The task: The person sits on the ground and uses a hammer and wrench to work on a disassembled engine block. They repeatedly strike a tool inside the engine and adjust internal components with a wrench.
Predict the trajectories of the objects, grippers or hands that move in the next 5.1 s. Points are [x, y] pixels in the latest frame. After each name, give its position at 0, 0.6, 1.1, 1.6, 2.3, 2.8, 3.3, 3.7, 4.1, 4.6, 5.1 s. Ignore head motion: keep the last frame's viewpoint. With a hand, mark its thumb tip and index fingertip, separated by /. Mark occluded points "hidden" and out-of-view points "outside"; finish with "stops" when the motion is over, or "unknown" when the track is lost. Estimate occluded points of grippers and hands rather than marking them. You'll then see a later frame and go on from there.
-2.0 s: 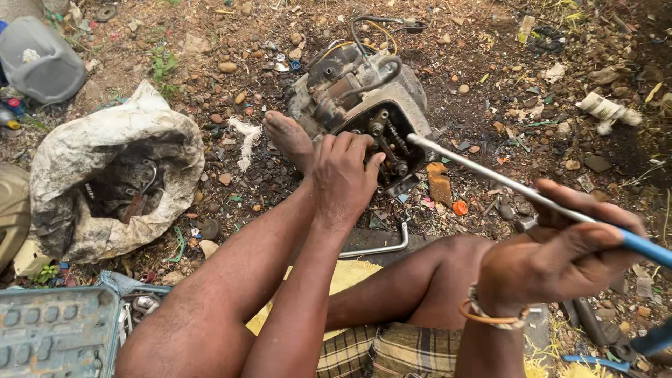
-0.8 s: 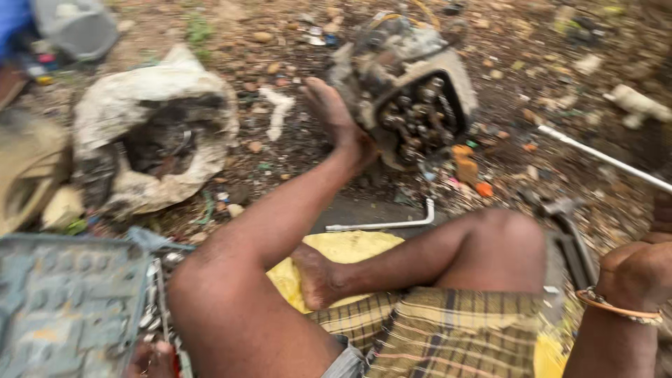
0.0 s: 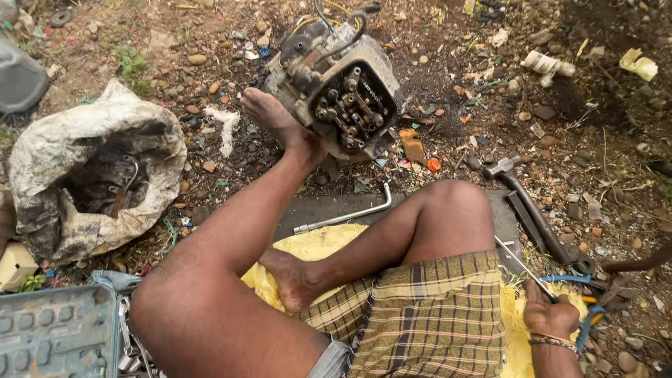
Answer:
L-shaped steel socket wrench: [353, 215] [353, 215] [353, 215] [360, 216] [358, 189] [489, 183] [492, 195] [426, 188] [241, 159] [314, 138] [309, 138]
small chrome socket: [301, 229] [301, 229] [301, 229] hidden hidden [364, 126] [372, 153] [376, 163] [378, 171] [392, 173] [411, 176]
left hand: [309, 148]/[300, 141] [320, 144]/[314, 138] [336, 217]/[332, 210] [331, 224]/[329, 219] [344, 213]/[345, 209] [445, 153]/[458, 141] [463, 174]/[464, 164] [423, 182]/[421, 183] [255, 153]/[270, 164] [313, 140]/[320, 153] [315, 139]/[322, 152]
right hand: [569, 293]/[548, 282] [552, 212]/[549, 212] [510, 236]/[532, 227] [510, 214]/[516, 210] [477, 208]/[472, 201] [591, 191]/[546, 208] [576, 192]/[530, 213] [436, 162]/[437, 156] [371, 181]/[386, 179] [366, 198]/[366, 189] [370, 201]/[374, 198]

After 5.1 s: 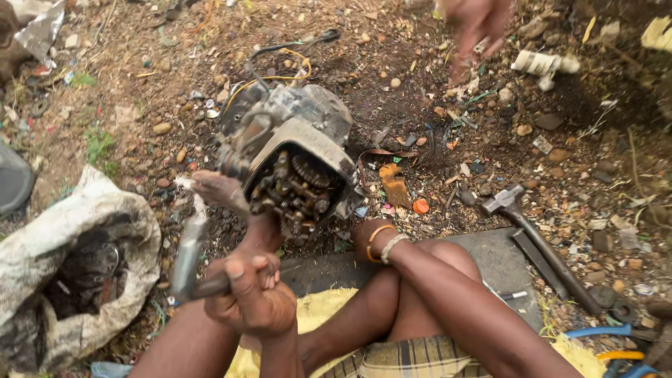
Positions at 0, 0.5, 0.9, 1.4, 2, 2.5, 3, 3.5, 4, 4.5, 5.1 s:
L-shaped steel socket wrench: [215, 283] [202, 313] [189, 338] [281, 268] [472, 242] [481, 301] [473, 271] [384, 292] [392, 295] [338, 314] [326, 320]
small chrome socket: [380, 249] [400, 283] [366, 317] [367, 305] hidden hidden hidden [221, 260] [258, 244] [289, 230] [321, 215]
left hand: [238, 263]/[255, 268] [151, 296]/[206, 313] [134, 324]/[200, 342] [289, 286]/[324, 293] [410, 278]/[407, 264] [410, 238]/[396, 235] [401, 213]/[389, 206] [379, 261]/[362, 241] [363, 237]/[347, 212] [333, 259]/[329, 230] [335, 242]/[319, 227]
right hand: [360, 251]/[366, 244] [410, 283]/[403, 255] [385, 301]/[375, 281] [401, 283]/[381, 271] [403, 287]/[405, 245] outside/[606, 369] [664, 320]/[583, 343] outside/[376, 374] [327, 303]/[335, 274] [299, 305]/[307, 284] [296, 315]/[300, 298]

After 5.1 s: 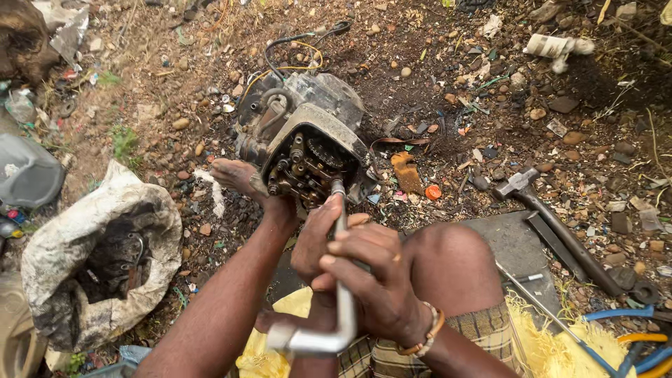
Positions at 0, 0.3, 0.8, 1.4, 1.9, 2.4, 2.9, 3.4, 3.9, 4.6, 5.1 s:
L-shaped steel socket wrench: [344, 289] [337, 294] [344, 290] [331, 298] [328, 299] [328, 301] [349, 293] [565, 211] [519, 246] [502, 283] [503, 226]
small chrome socket: [338, 188] [336, 186] [337, 190] [336, 189] [336, 190] [335, 188] [358, 188] [379, 188] [397, 187] stops
left hand: [351, 219]/[336, 204] [348, 226]/[339, 208] [361, 224]/[336, 212] [363, 219]/[345, 204] [351, 222]/[334, 204] [350, 226]/[340, 208] [341, 206]/[330, 185] [343, 191]/[332, 177] [336, 206]/[320, 197] [50, 306]/outside [313, 298]/[300, 279]
right hand: [316, 283]/[321, 262] [326, 289]/[332, 266] [315, 283]/[326, 257] [319, 285]/[319, 262] [312, 289]/[313, 262] [321, 286]/[323, 262] [323, 247]/[334, 224] [489, 211]/[501, 212] [517, 262]/[533, 259] [431, 213]/[422, 206] [501, 227]/[517, 222]

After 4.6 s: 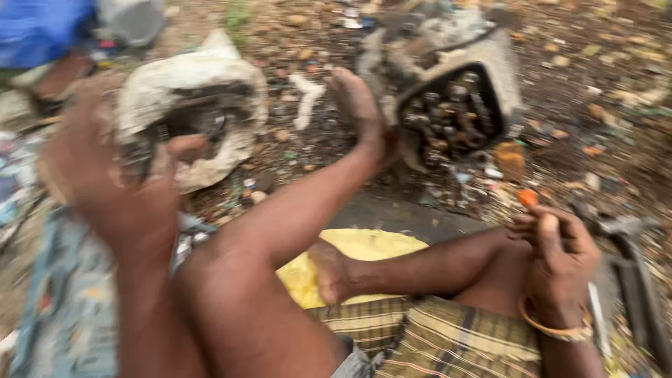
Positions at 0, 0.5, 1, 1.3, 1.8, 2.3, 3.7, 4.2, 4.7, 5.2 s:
L-shaped steel socket wrench: [598, 315] [576, 264] [638, 318] [511, 186] [569, 206] [532, 229] [490, 213] [466, 234] [459, 273] [445, 237]
small chrome socket: [508, 177] [508, 177] [508, 177] [508, 177] [548, 200] [430, 173] [432, 167] [424, 163] [413, 157] [414, 165]
left hand: [197, 132]/[112, 98] [391, 242]/[385, 219] [364, 225]/[357, 205] [364, 229]/[360, 208] [443, 241]/[442, 227] [432, 186]/[421, 171] [449, 182]/[440, 156] [482, 206]/[477, 185] [504, 225]/[475, 228] [490, 207]/[477, 207]
right hand: [549, 216]/[537, 206] [575, 264]/[593, 266] [621, 279]/[615, 291] [491, 193]/[500, 184] [539, 210]/[553, 200] [489, 235]/[498, 223] [618, 338]/[536, 291] [499, 295]/[518, 249] [510, 311]/[535, 254] [424, 293]/[451, 260]

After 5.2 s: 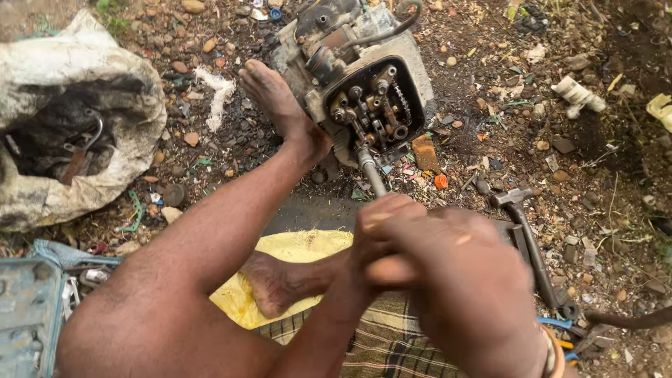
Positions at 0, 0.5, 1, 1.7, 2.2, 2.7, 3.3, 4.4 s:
L-shaped steel socket wrench: [394, 226] [392, 221] [395, 247] [387, 208] [388, 212] [417, 241] [421, 226] [381, 225]
small chrome socket: [365, 158] [366, 155] [367, 155] [376, 162] [375, 175] [352, 168] [344, 163] [312, 173]
left hand: [432, 191]/[417, 193] [341, 90]/[336, 111] [428, 209]/[416, 223] [412, 201]/[403, 206] [432, 231]/[422, 218] [426, 191]/[407, 187] [438, 187]/[420, 204] [180, 32]/[199, 67]
right hand: [386, 284]/[402, 246] [402, 252]/[402, 227] [444, 249]/[477, 222] [367, 288]/[357, 254] [393, 243]/[385, 221] [406, 207]/[398, 185] [471, 222]/[434, 208] [344, 310]/[345, 285]

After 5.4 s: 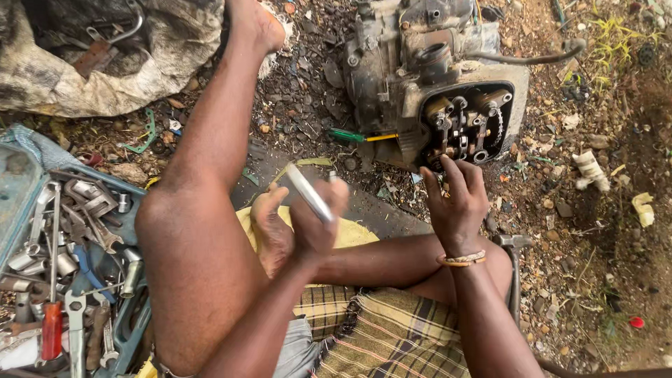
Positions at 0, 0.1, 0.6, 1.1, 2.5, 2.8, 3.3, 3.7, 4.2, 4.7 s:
L-shaped steel socket wrench: [312, 200] [285, 165] [324, 169] [295, 156] [523, 249] [491, 282] [481, 310] [486, 310] [475, 315] [483, 308]
small chrome socket: [333, 176] [319, 178] [272, 181] [272, 181] [272, 181] [272, 181] [310, 165] [351, 149] [430, 134] [442, 133]
long dark engine bolt: [437, 168] [439, 166] [469, 197] hidden hidden hidden hidden hidden hidden hidden
left hand: [351, 164]/[334, 182] [317, 161]/[319, 186] [337, 164]/[343, 189] [327, 166]/[327, 172] [568, 259]/[531, 238] [319, 160]/[337, 154] [291, 171]/[287, 173] [335, 137]/[353, 134] [424, 145]/[422, 122] [437, 136]/[444, 119]
right hand: [425, 169]/[445, 158] [426, 169]/[445, 159] [474, 214]/[492, 205] [248, 134]/[242, 116] [613, 335]/[607, 300] [605, 346]/[584, 321] outside/[589, 361] [607, 375]/[577, 361] outside/[570, 371] outside

